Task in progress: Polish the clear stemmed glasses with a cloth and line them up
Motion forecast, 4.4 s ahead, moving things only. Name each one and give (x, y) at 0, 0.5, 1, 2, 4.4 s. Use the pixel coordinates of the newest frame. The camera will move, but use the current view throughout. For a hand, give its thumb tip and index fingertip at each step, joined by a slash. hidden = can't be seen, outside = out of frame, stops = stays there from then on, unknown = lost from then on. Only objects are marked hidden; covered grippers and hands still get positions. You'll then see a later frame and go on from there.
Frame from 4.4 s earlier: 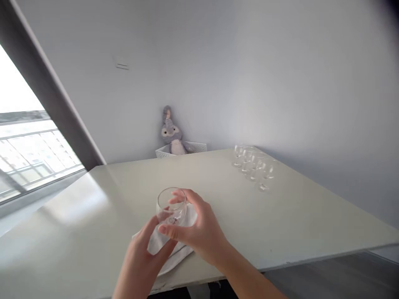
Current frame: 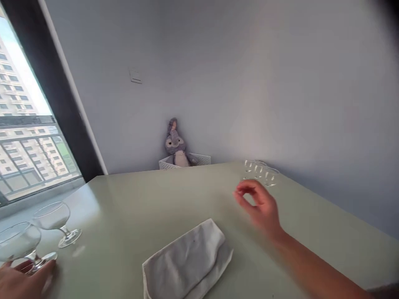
clear stemmed glass: (269, 179) (269, 183) (256, 182) (88, 200) (77, 206)
clear stemmed glass: (258, 174) (258, 174) (258, 174) hidden (215, 172)
right hand: (238, 192)/(240, 189) (268, 188)/(270, 188) (251, 191)/(253, 190) (85, 209)/(88, 207) (210, 181)/(212, 184)

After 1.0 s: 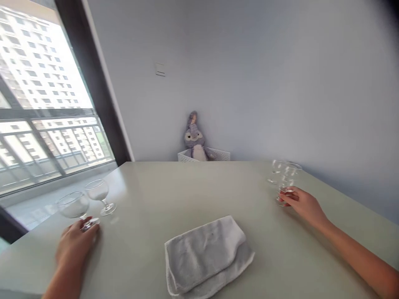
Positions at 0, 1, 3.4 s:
clear stemmed glass: (286, 184) (121, 181) (114, 184)
clear stemmed glass: (285, 174) hidden (238, 168)
right hand: (278, 194)/(281, 192) (119, 188)/(121, 186) (232, 177)/(233, 181)

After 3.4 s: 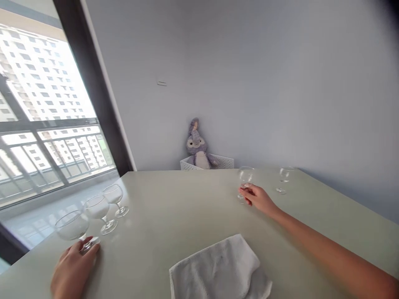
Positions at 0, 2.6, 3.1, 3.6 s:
clear stemmed glass: (246, 181) (126, 190) stops
clear stemmed glass: (284, 179) (257, 170) (151, 172) hidden
right hand: (239, 190)/(241, 194) (250, 165)/(258, 159) (151, 161)/(153, 159) unknown

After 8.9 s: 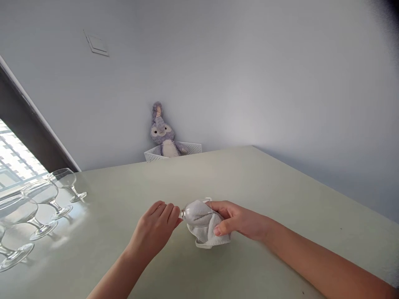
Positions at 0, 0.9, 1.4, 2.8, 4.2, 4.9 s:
large clear stemmed glass: (195, 214) (192, 215) (192, 217) (174, 198) (183, 205) (173, 193)
light grey cloth: (208, 225) (198, 219) (198, 230) (167, 213) (188, 210) (164, 209)
left hand: (179, 213)/(173, 218) (181, 225)/(173, 242) (179, 219)/(173, 225) (161, 205)/(164, 200) (171, 213)/(169, 213) (161, 203)/(161, 203)
right hand: (215, 234)/(198, 219) (219, 214)/(208, 213) (221, 221)/(203, 217) (196, 205)/(190, 199) (216, 200)/(192, 215) (200, 199)/(186, 179)

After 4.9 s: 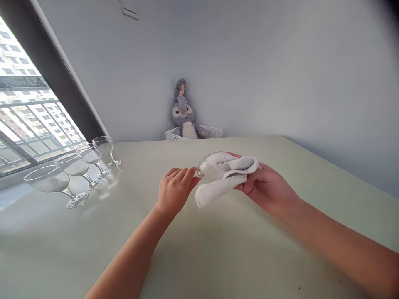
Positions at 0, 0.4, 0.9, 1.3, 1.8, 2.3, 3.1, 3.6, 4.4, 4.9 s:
large clear stemmed glass: (211, 167) (202, 164) (203, 163) (204, 160) (193, 166) (190, 155) (220, 147) (222, 147) (230, 161) (229, 168)
light grey cloth: (224, 175) (240, 158) (210, 154) (218, 166) (196, 153) (227, 167) (253, 181) (259, 184) (254, 194) (258, 203)
left hand: (196, 176)/(193, 176) (196, 176)/(188, 186) (198, 179)/(190, 185) (195, 173)/(186, 184) (195, 180)/(187, 191) (189, 169)/(180, 181) (223, 158)/(230, 167) (233, 165)/(236, 163) (239, 166)/(225, 152) (239, 168)/(231, 156)
right hand: (243, 176)/(229, 154) (251, 184)/(234, 163) (210, 161)/(204, 161) (234, 167)/(222, 159) (195, 168)/(186, 162) (236, 152)/(233, 160) (269, 162)/(263, 160) (263, 161)/(250, 171) (249, 183)/(246, 186) (246, 193)/(246, 199)

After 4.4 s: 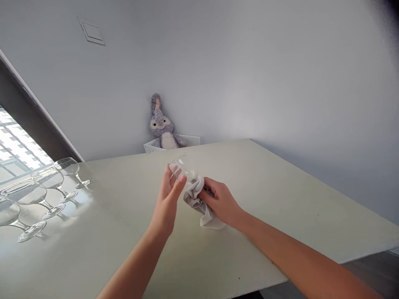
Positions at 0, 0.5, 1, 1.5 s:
large clear stemmed glass: (180, 172) (178, 179) (180, 190) (163, 174)
light grey cloth: (201, 199) (202, 208) (212, 226) (196, 207)
left hand: (183, 176)/(178, 164) (182, 178)/(183, 167) (179, 206)/(189, 173) (157, 169)/(171, 167)
right hand: (196, 190)/(196, 193) (192, 200)/(194, 205) (198, 217)/(198, 219) (197, 194)/(190, 185)

